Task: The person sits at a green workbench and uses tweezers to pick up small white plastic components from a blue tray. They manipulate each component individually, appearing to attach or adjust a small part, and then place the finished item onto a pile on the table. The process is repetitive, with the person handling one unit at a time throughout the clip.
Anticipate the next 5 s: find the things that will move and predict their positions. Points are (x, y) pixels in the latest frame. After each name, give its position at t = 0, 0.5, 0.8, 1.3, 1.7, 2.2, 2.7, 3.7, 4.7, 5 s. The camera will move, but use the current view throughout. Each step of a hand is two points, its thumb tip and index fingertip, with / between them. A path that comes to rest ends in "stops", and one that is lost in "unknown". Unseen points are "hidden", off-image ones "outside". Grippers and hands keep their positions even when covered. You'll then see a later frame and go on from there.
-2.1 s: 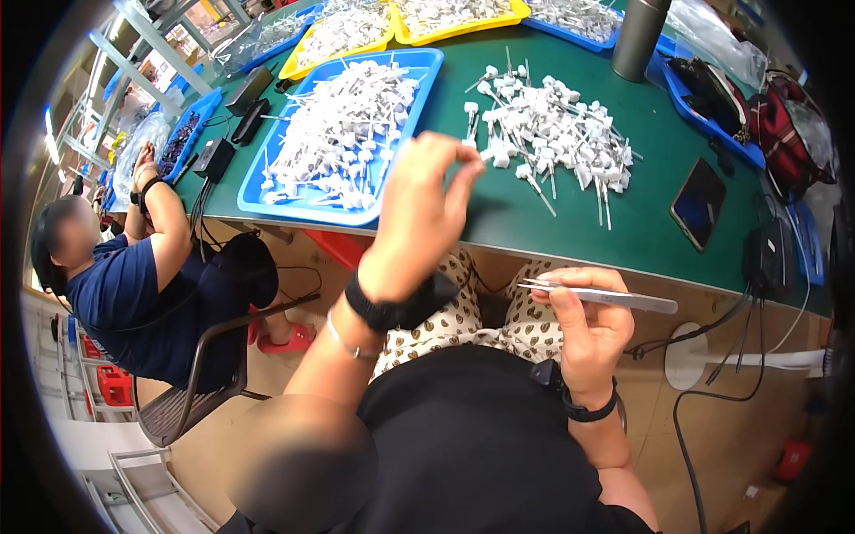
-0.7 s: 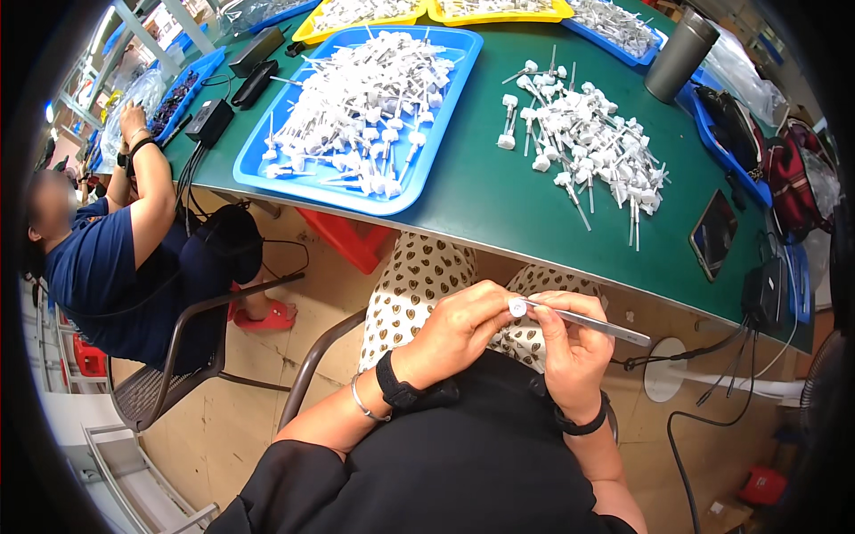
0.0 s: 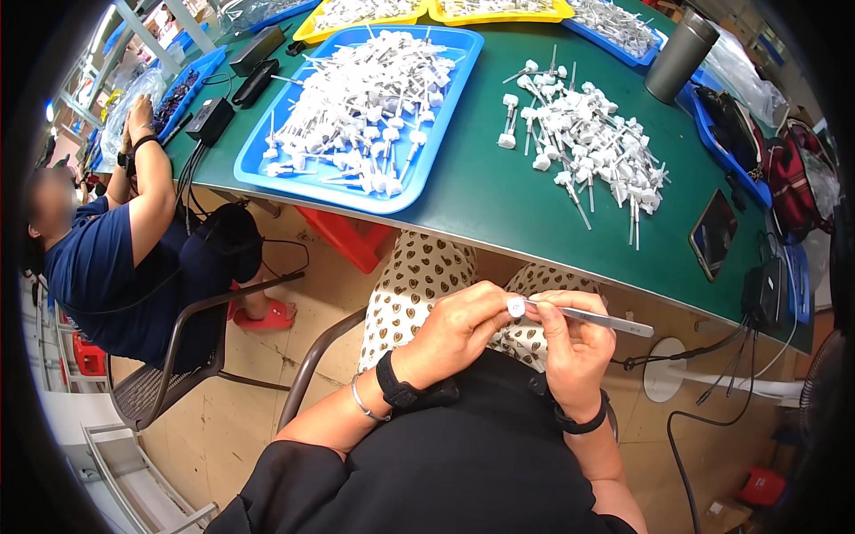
metal tweezers: (590, 318) (591, 316) (586, 328) (587, 321) (588, 317) (581, 323) (582, 320) (584, 319) (631, 314) (632, 317)
white plastic pump part: (516, 307) (515, 308) (516, 306) (517, 307) (516, 308) (516, 310) (510, 304) (512, 305) (423, 147) hidden
left hand: (510, 314)/(521, 302) (509, 314)/(519, 301) (511, 314)/(520, 299) (510, 315)/(517, 301) (511, 316)/(518, 302) (512, 318)/(517, 306) (504, 315)/(512, 301) (507, 313)/(516, 299) (420, 162)/(429, 138) (459, 129)/(474, 101)
right hand: (542, 308)/(547, 300) (538, 310)/(543, 302) (534, 313)/(542, 303) (534, 308)/(540, 300) (536, 306)/(541, 300) (528, 310)/(534, 306) (528, 310)/(535, 299) (534, 305)/(539, 298) (585, 303)/(595, 293) (583, 306)/(596, 294)

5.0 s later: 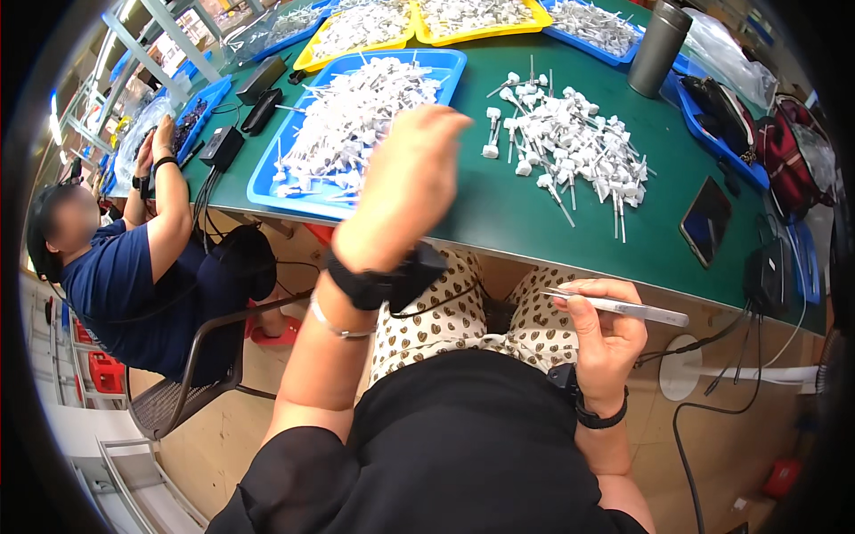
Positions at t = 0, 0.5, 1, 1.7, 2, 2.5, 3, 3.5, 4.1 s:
metal tweezers: (619, 307) (624, 303) (614, 306) (586, 305) (586, 307) (574, 315) (576, 313) (577, 312) (577, 305)
white plastic pump part: (490, 150) (496, 211) (500, 291) (517, 310) (510, 301) stops
left hand: (443, 145)/(454, 118) (498, 147)/(498, 145) (497, 294)/(517, 281) (513, 323)/(516, 308) (503, 315)/(511, 302) stops
right hand: (569, 300)/(582, 287) (586, 297)/(595, 285) (586, 300)/(590, 290) (550, 303)/(553, 289) (543, 301)/(550, 288) (524, 307)/(529, 298) stops

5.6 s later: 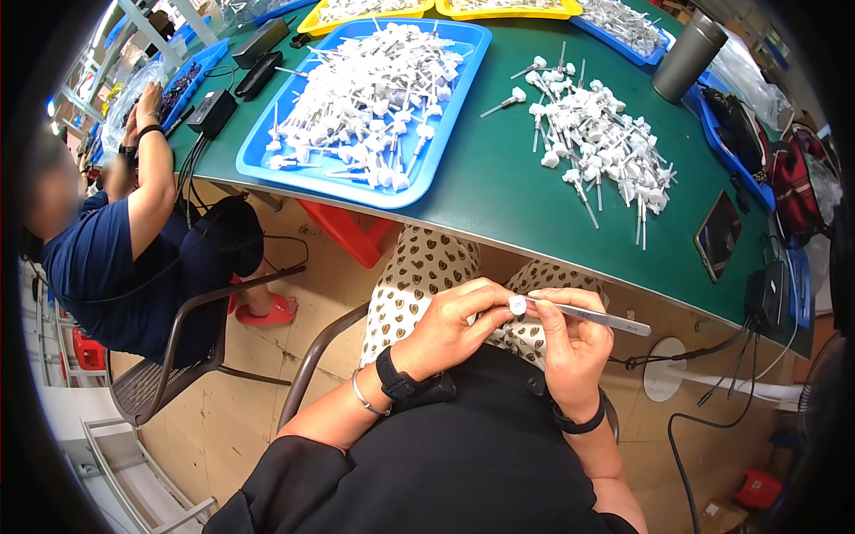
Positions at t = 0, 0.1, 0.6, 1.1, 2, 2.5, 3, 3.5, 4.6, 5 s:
metal tweezers: (589, 315) (589, 315) (588, 315) (591, 315) (591, 316) (590, 315) (583, 324) (601, 309) (619, 309) (627, 301)
white plastic pump part: (513, 97) (513, 97) (513, 97) (513, 97) (513, 97) (513, 97) (513, 97) (513, 97) (513, 97) (520, 164)

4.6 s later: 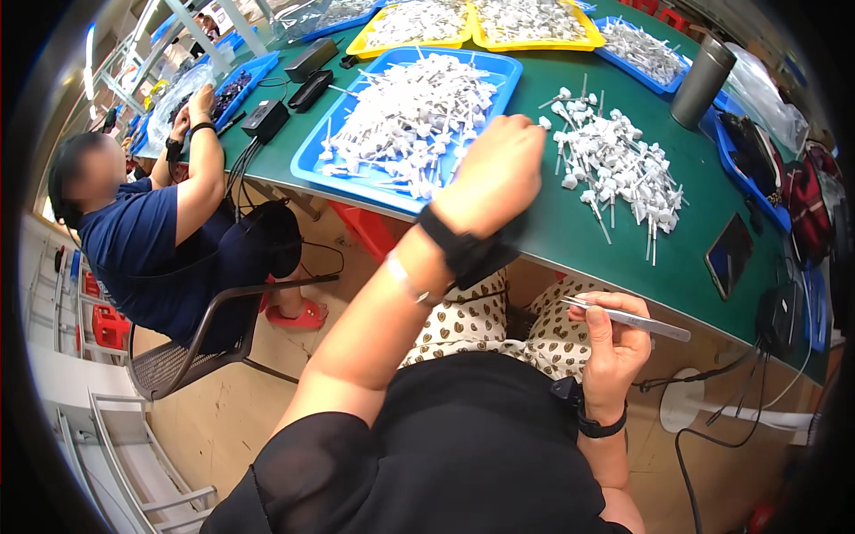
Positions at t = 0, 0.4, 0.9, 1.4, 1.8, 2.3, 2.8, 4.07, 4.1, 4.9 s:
metal tweezers: (628, 318) (636, 311) (629, 317) (606, 329) (598, 332) (597, 333) (599, 330) stops
white plastic pump part: (544, 123) (546, 183) (541, 278) (535, 313) stops
left hand: (527, 154)/(531, 144) (545, 131)/(547, 131) (545, 291)/(550, 284) (535, 320)/(542, 309) (534, 320)/(539, 309) stops
right hand: (590, 308)/(600, 298) (609, 300)/(609, 293) (600, 308)/(604, 296) (562, 319)/(570, 306) (551, 319)/(561, 308) stops

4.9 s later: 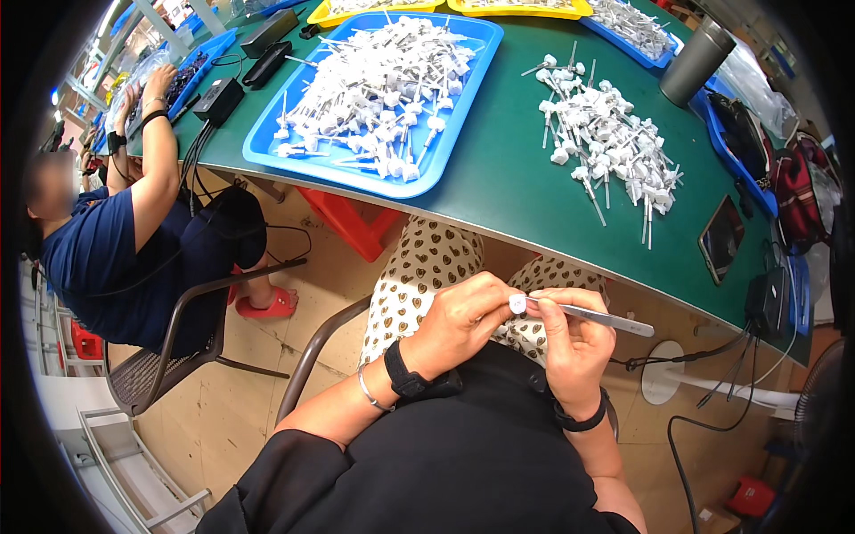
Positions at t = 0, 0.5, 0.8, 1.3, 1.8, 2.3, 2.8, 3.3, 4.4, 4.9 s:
metal tweezers: (592, 315) (590, 316) (583, 321) (587, 319) (587, 319) (587, 316) (585, 318) (580, 323) (582, 321) (612, 321)
left hand: (515, 307)/(520, 296) (513, 310)/(519, 297) (515, 312)/(521, 301) (512, 309)/(520, 295) (515, 310)/(522, 297) (515, 311)/(520, 298) (515, 310)/(519, 299) (513, 313)/(519, 300) (509, 304)/(517, 294) (419, 72)/(424, 26)
right hand: (542, 303)/(548, 295) (539, 303)/(544, 297) (531, 308)/(536, 301) (537, 308)/(545, 294) (534, 307)/(540, 297) (536, 305)/(542, 298) (533, 306)/(538, 296) (528, 307)/(534, 303) (539, 309)/(547, 298) (568, 307)/(584, 290)

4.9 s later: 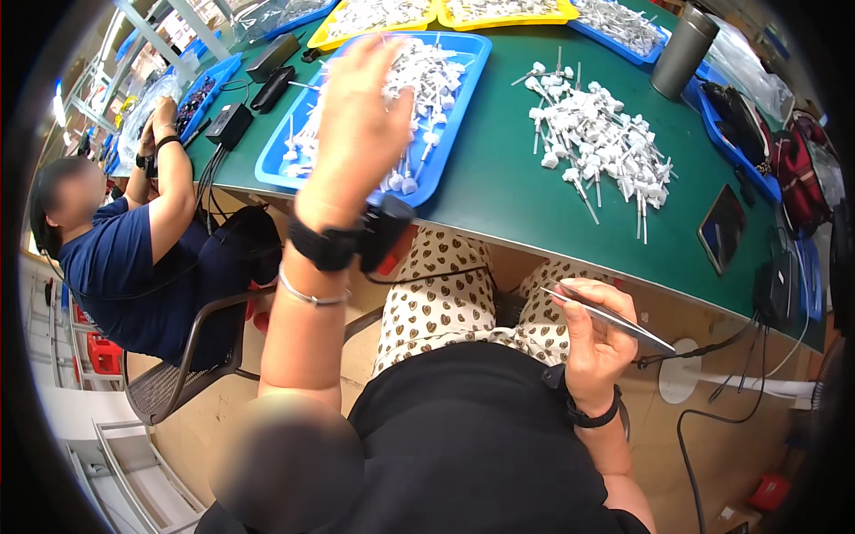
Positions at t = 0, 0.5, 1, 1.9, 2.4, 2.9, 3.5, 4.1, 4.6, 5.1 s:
metal tweezers: (611, 318) (607, 329) (630, 316) (594, 317) (595, 317) (594, 316) (591, 321) (599, 313) (600, 309) (592, 313)
white plastic pump part: hidden hidden (547, 234) (526, 298) stops
left hand: (413, 91)/(413, 47) (559, 155)/(557, 155) (539, 245)/(545, 236) (517, 306)/(527, 292) stops
right hand: (567, 305)/(581, 288) (551, 306)/(576, 291) (589, 304)/(602, 285) (547, 305)/(551, 290) stops

